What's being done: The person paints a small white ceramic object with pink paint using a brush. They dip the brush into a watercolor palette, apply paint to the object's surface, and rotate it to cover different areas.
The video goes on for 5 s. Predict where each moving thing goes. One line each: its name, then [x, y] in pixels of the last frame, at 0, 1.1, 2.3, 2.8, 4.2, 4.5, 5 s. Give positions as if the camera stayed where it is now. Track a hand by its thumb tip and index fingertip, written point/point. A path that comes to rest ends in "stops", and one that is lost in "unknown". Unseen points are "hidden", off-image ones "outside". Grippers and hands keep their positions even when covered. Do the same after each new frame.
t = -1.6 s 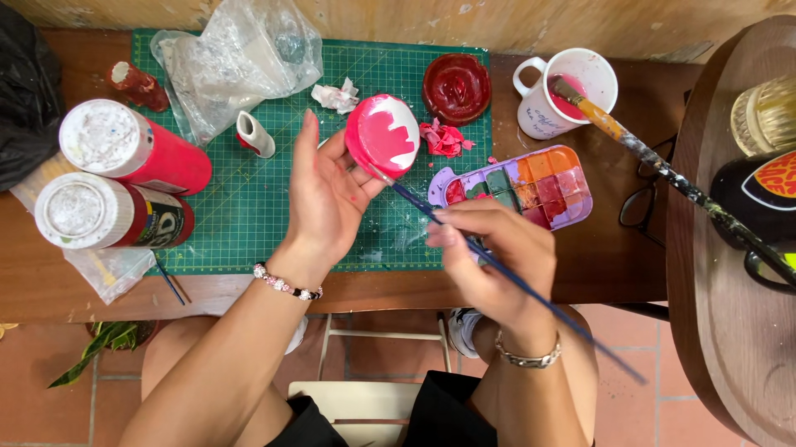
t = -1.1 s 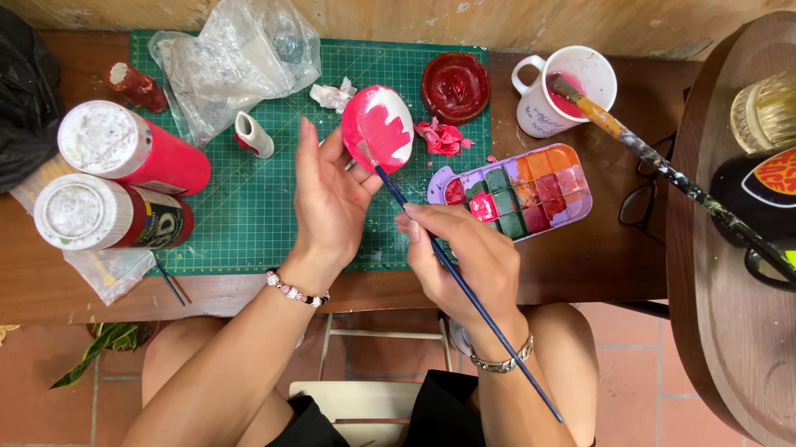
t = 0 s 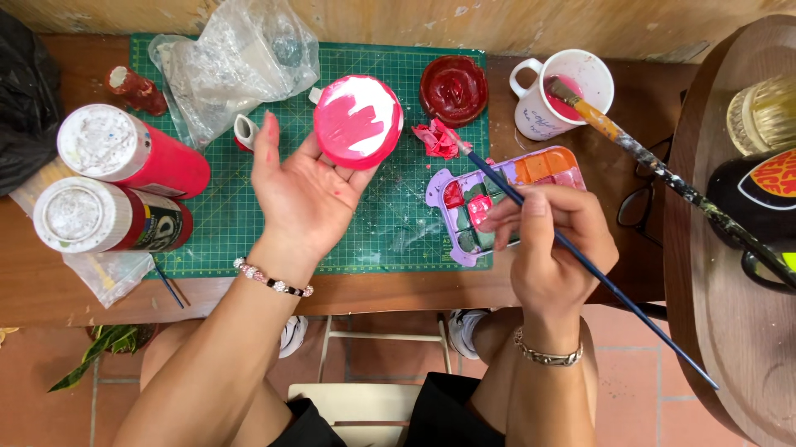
round pink-painted ceramic dish: [358, 122] [368, 129] [367, 127] [370, 129] [379, 152] [387, 168] [386, 169]
thin blue-handled paintbrush: [582, 260] [506, 273] [531, 276] [537, 275] [585, 262] [564, 259] [594, 258]
left hand: [262, 115]/[335, 116] [278, 115]/[350, 120] [278, 113]/[347, 123] [282, 114]/[348, 125] [295, 108]/[369, 137] [308, 111]/[379, 148] [309, 114]/[377, 149]
right hand: [541, 200]/[522, 196] [465, 212]/[453, 212] [490, 211]/[475, 214] [496, 217]/[478, 213] [534, 219]/[520, 214] [513, 215]/[509, 198] [533, 223]/[529, 209]

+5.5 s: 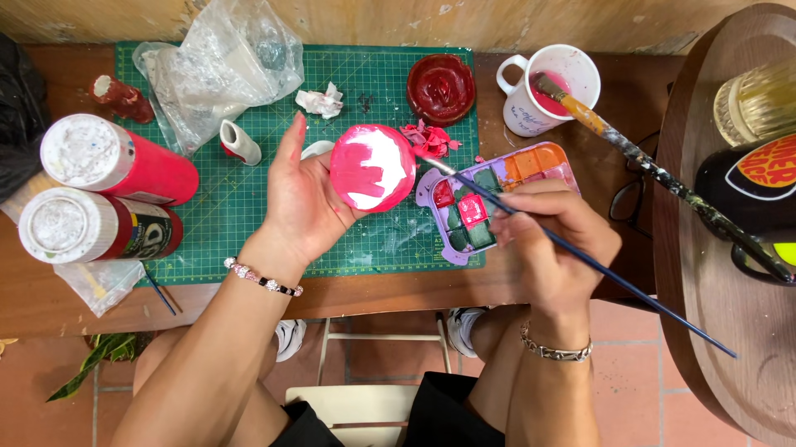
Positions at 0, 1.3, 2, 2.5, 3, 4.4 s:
thin blue-handled paintbrush: [572, 250] [633, 254] [570, 276] [558, 276] [541, 265] [574, 276]
left hand: [295, 116]/[364, 148] [292, 119]/[359, 141] [307, 124]/[364, 139] [300, 121]/[360, 130] [304, 121]/[359, 137] [309, 121]/[360, 138]
right hand: [507, 216]/[500, 204] [537, 229]/[516, 219] [500, 231]/[488, 226] [492, 231]/[479, 224] [490, 221]/[476, 206] [508, 231]/[491, 224]

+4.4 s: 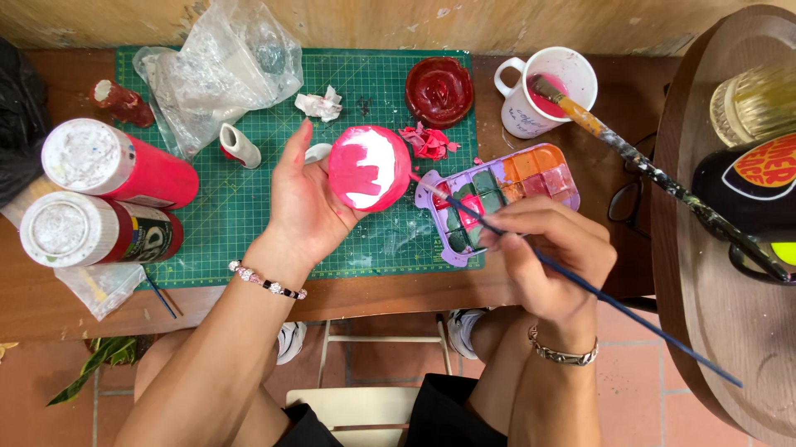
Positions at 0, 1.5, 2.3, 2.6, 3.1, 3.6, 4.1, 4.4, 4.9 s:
round pink-painted ceramic dish: [369, 168] [374, 147] [371, 146] [371, 146] [375, 150] [383, 155] [386, 159] [386, 160] [391, 165]
thin blue-handled paintbrush: [572, 277] [594, 264] [621, 272] [623, 270] [584, 270] [523, 279] [531, 275] [525, 283] [527, 275]
left hand: [308, 125]/[359, 141] [311, 121]/[359, 132] [308, 120]/[356, 131] [309, 120]/[356, 131] [315, 122]/[360, 133] [318, 122]/[370, 140] [322, 123]/[373, 139] [330, 124]/[380, 141] [334, 127]/[384, 144]
right hand: [506, 233]/[490, 226] [530, 215]/[519, 209] [532, 244]/[516, 243] [536, 235]/[520, 229] [516, 220]/[511, 215] [454, 233]/[447, 231] [464, 227]/[456, 227] [453, 235]/[445, 236] [460, 220]/[450, 217]

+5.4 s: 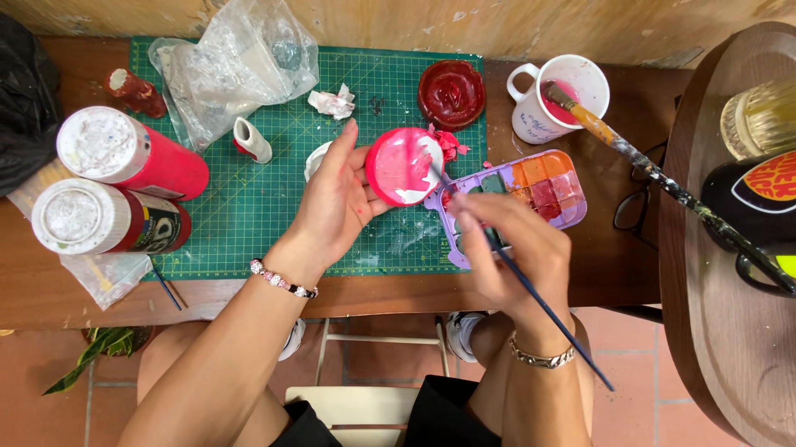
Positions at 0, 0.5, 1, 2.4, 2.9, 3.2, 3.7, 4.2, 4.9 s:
thin blue-handled paintbrush: [517, 272] [536, 286] [558, 295] [597, 99] [560, 194] [584, 228] [522, 249] [540, 242] [578, 191]
left hand: [353, 124]/[400, 145] [345, 124]/[394, 148] [346, 122]/[394, 146] [352, 129]/[413, 145] [343, 126]/[413, 144] [341, 126]/[407, 138] [342, 125]/[412, 138] [341, 122]/[413, 137] [327, 118]/[400, 136]
right hand: [460, 215]/[452, 209] [461, 238]/[449, 238] [469, 245]/[463, 247] [457, 107]/[459, 107] [414, 177]/[418, 170] [447, 214]/[441, 211] [405, 186]/[407, 179] [416, 179]/[416, 174] [510, 174]/[498, 185]

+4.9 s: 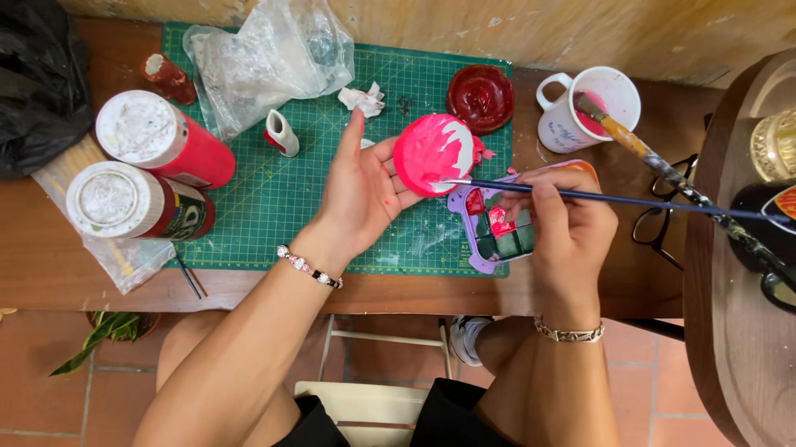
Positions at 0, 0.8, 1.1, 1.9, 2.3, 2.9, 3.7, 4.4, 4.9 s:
round pink-painted ceramic dish: [434, 155] [433, 165] [432, 168] [433, 173] [433, 173] [426, 163] stops
thin blue-handled paintbrush: [609, 199] [618, 211] [625, 212] [600, 212] [604, 215] [574, 265] [541, 259] [653, 280] [652, 265]
left hand: [359, 112]/[429, 134] [365, 110]/[433, 138] [366, 109]/[434, 142] [370, 111]/[434, 151] [367, 110]/[431, 150] [357, 106]/[423, 141] stops
right hand: [541, 178]/[527, 188] [532, 196]/[525, 192] [550, 198]/[541, 195] [533, 189]/[524, 181] [544, 187]/[534, 182] [499, 215]/[498, 213] [488, 210]/[481, 205] [570, 250]/[559, 246] [565, 248]/[549, 252]

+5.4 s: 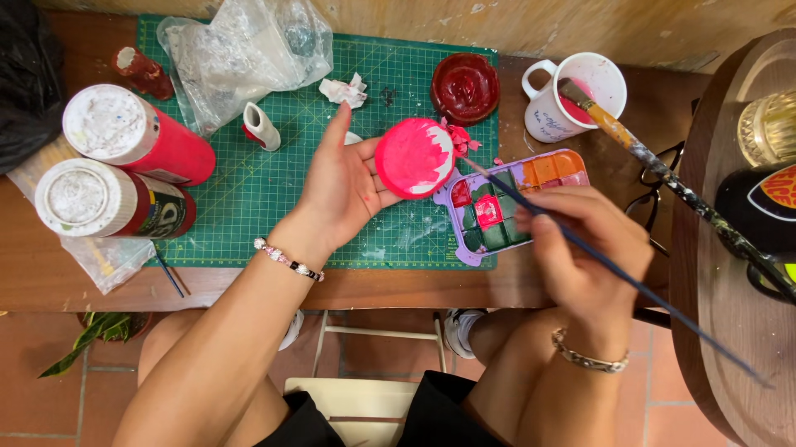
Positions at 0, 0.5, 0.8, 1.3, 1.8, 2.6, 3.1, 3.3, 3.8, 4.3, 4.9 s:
thin blue-handled paintbrush: [609, 264] [564, 289] [561, 288] [573, 294] [553, 289] [561, 290] [599, 282] [556, 272] [609, 264] [604, 279] [610, 280]
right hand: [537, 210]/[530, 200] [489, 223]/[485, 224] [494, 222]/[492, 222] [489, 242]/[480, 238] [485, 221]/[484, 219] [482, 239]/[470, 234] [524, 226]/[509, 224] [482, 232]/[468, 226] [532, 220]/[517, 215] [519, 224]/[513, 221] [517, 227]/[502, 226]

